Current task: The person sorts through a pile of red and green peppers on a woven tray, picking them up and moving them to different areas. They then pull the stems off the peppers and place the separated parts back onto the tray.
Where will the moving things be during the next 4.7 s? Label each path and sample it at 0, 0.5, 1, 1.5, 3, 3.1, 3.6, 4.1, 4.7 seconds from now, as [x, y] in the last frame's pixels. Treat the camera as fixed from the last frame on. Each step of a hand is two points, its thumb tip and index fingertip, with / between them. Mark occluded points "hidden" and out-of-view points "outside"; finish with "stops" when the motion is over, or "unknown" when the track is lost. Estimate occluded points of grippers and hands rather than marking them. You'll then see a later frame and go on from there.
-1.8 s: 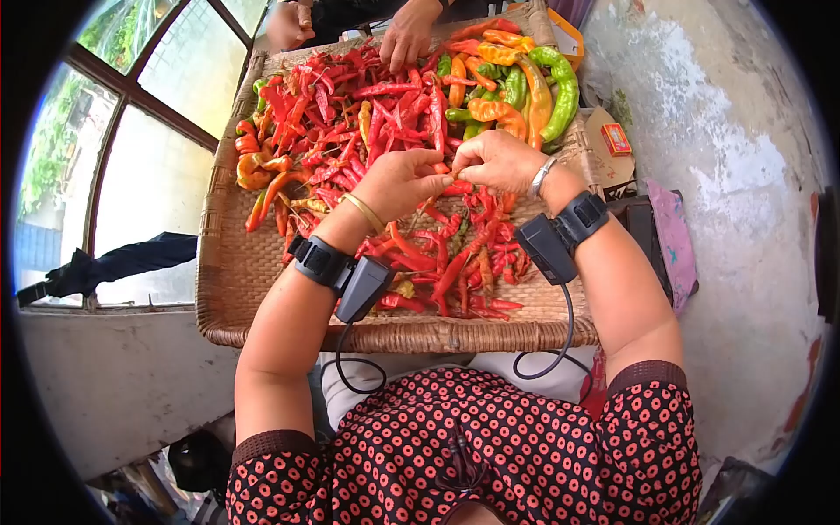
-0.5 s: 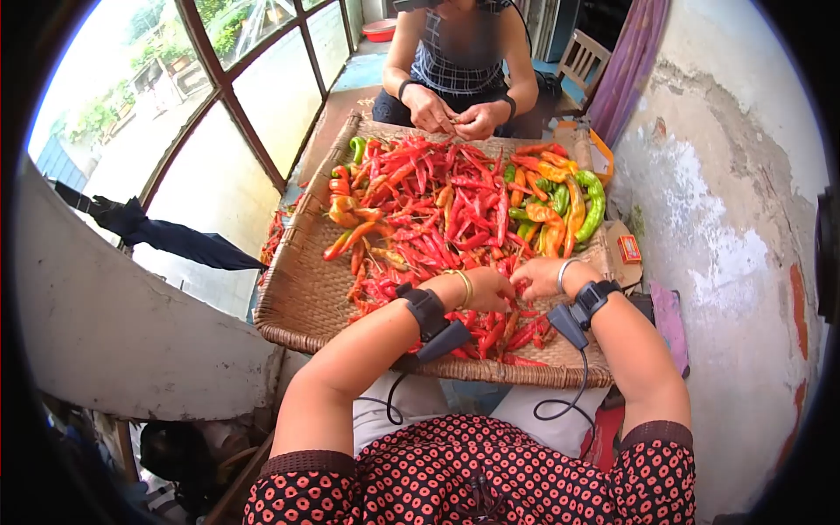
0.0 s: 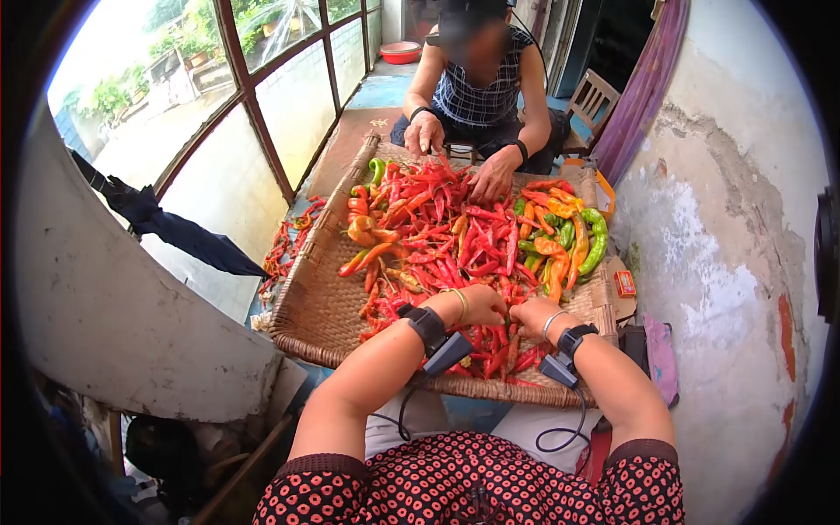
shriveled yellow-orange pepper: [512, 349] [512, 349] [512, 349] [512, 349] [522, 315] [521, 313] [526, 301] [515, 237] [524, 250]
left hand: [500, 323]/[503, 316] [515, 305]/[514, 296] [506, 280]/[508, 283] [488, 239]/[473, 215] [499, 309]/[505, 301] [503, 305]/[506, 299] [521, 315]/[517, 321] [494, 244]/[494, 240] [515, 289]/[516, 286]
right hand: [521, 332]/[520, 324] [516, 299]/[521, 296] [515, 307]/[511, 299] [540, 307]/[538, 299] [530, 287]/[526, 287] [535, 281]/[531, 280] [528, 273]/[522, 270] [522, 297]/[521, 289] [515, 307]/[520, 312]

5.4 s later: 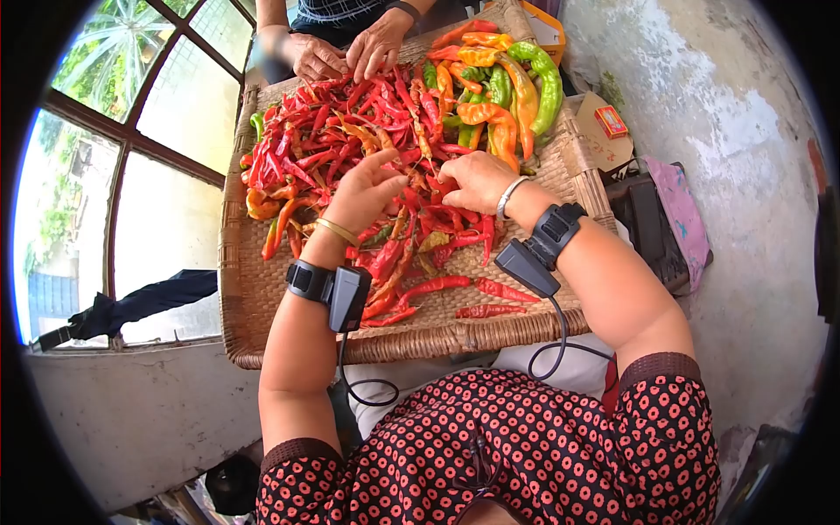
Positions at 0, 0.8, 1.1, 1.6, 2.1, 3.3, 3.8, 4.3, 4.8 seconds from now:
plump bright red pepper: [409, 197] [394, 122] [382, 113] [382, 113] [382, 113] [382, 113] [382, 113] [382, 113] hidden
long bright red pepper: hidden [458, 193] [459, 192] [409, 121] [394, 138] [394, 138] [394, 138] [394, 138] hidden
short bent red pepper: hidden hidden hidden hidden hidden hidden [437, 186] [435, 184] [409, 151]
left hand: [403, 178]/[399, 157] [405, 160]/[413, 157] [419, 196]/[422, 184] [435, 231]/[441, 217] [410, 227]/[406, 217] [433, 223]/[435, 212] [431, 191]/[433, 188] [425, 183]/[432, 172] [410, 180]/[413, 187]
right hand: [449, 198]/[450, 186] [468, 190]/[479, 181] [471, 199]/[481, 188] [458, 118]/[449, 118] [471, 186]/[467, 171] [465, 195]/[471, 182] [449, 202]/[447, 198] [453, 172]/[436, 144] [456, 166]/[450, 147]

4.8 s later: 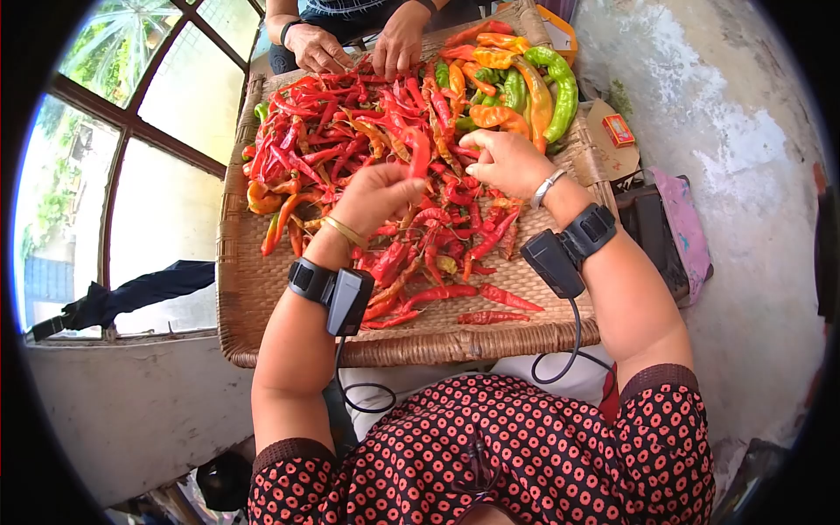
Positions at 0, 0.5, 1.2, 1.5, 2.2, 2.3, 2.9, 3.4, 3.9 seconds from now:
wrinkled dark red pepper: [492, 316] [492, 316] [492, 316] [492, 316] [492, 316] [492, 316] [492, 316] [488, 316] [464, 274]
long curved red pepper: [442, 293] [442, 293] [442, 293] [442, 293] [461, 278] [464, 276] [482, 261] hidden hidden
short bent red pepper: [419, 151] [376, 159] stops
left hand: [421, 182]/[423, 189] [388, 211]/[384, 204] [436, 304]/[425, 289] [434, 298]/[428, 288] [500, 302]/[502, 286] [498, 300]/[501, 285] [472, 286]/[480, 273] [485, 315]/[486, 306] [454, 283]/[447, 278]
right hand: [468, 170]/[462, 150] [446, 293]/[430, 285] [480, 248]/[480, 238] [478, 232]/[471, 221] [472, 176]/[471, 165] [471, 175]/[471, 164] [480, 159]/[478, 151] [490, 199]/[497, 197] [503, 238]/[513, 235]

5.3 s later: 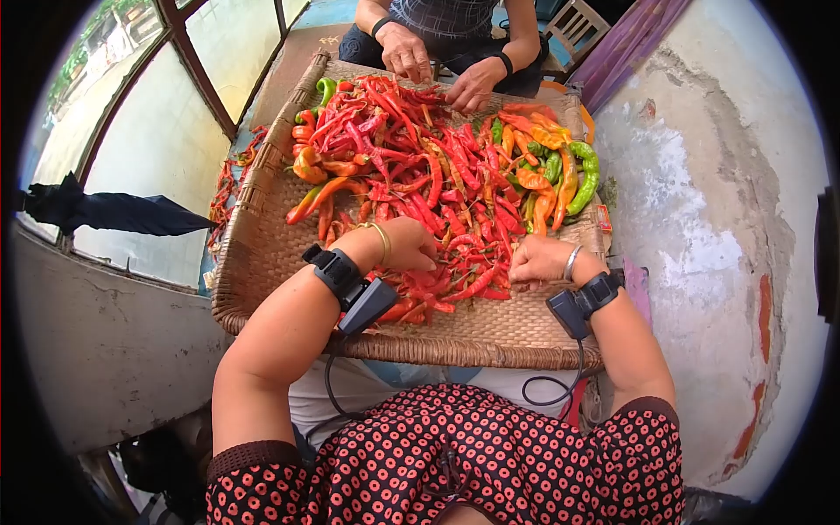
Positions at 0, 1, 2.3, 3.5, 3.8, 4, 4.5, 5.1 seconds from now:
left hand: [429, 268]/[429, 259] [411, 224]/[423, 207] [421, 205]/[427, 200] [429, 218]/[432, 211] [443, 230]/[448, 217] [435, 202]/[434, 187] [421, 249]/[431, 236] [437, 207]/[435, 202]
right hand: [514, 279]/[519, 285] [501, 221]/[492, 213] [469, 224]/[464, 209] [476, 216]/[465, 213] [469, 231]/[464, 226] [492, 207]/[485, 208] [480, 248]/[472, 235] [490, 252]/[488, 246]

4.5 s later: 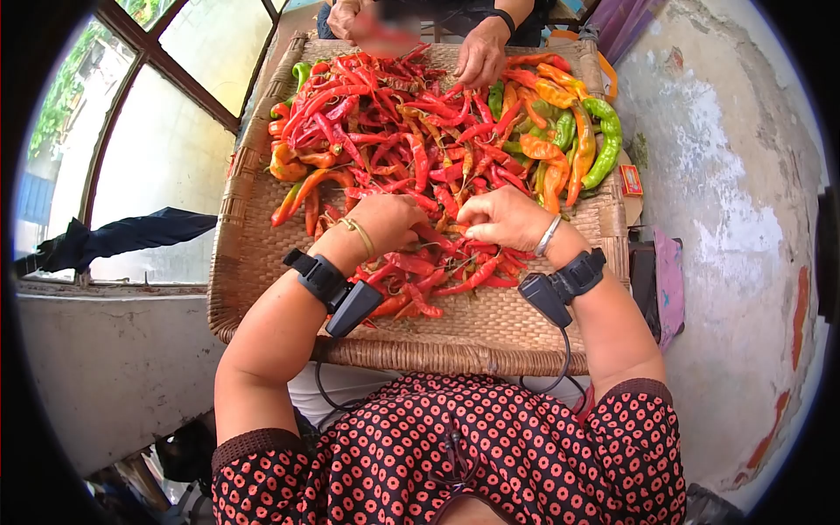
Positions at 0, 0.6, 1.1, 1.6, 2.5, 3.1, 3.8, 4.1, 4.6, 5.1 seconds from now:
left hand: [410, 239]/[421, 222] [416, 196]/[415, 189] [407, 169]/[410, 168] [414, 179]/[417, 179] [416, 175]/[420, 173] [422, 185]/[425, 183] [426, 184]/[428, 184] [426, 182]/[430, 177] [454, 239]/[460, 225] [421, 257]/[420, 238]
right hand: [471, 236]/[464, 220] [486, 239]/[485, 231] [498, 207]/[498, 208] [491, 262]/[491, 254] [504, 159]/[507, 174] [508, 196]/[522, 208] [504, 225]/[517, 229] [537, 121]/[530, 110] [462, 201]/[464, 219] [521, 139]/[515, 131]

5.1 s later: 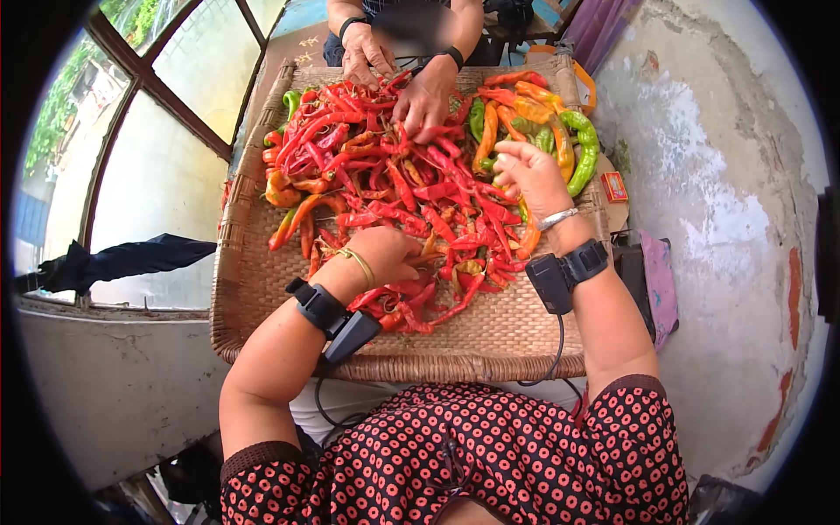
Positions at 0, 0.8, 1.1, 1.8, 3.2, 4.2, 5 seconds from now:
thin orange-brown pepper: [425, 257] [429, 217] [426, 208] [420, 206] hidden hidden hidden
left hand: [412, 274]/[410, 256] [419, 235]/[421, 230] [422, 229]/[417, 232] [431, 232]/[427, 222] [405, 226]/[415, 207] [412, 199]/[420, 182] [418, 257]/[424, 244]
right hand: [500, 157]/[494, 150] [479, 234]/[475, 232] [483, 200]/[475, 194] [446, 247]/[455, 252] [463, 225]/[457, 210] [502, 164]/[490, 158] [495, 160]/[484, 157]

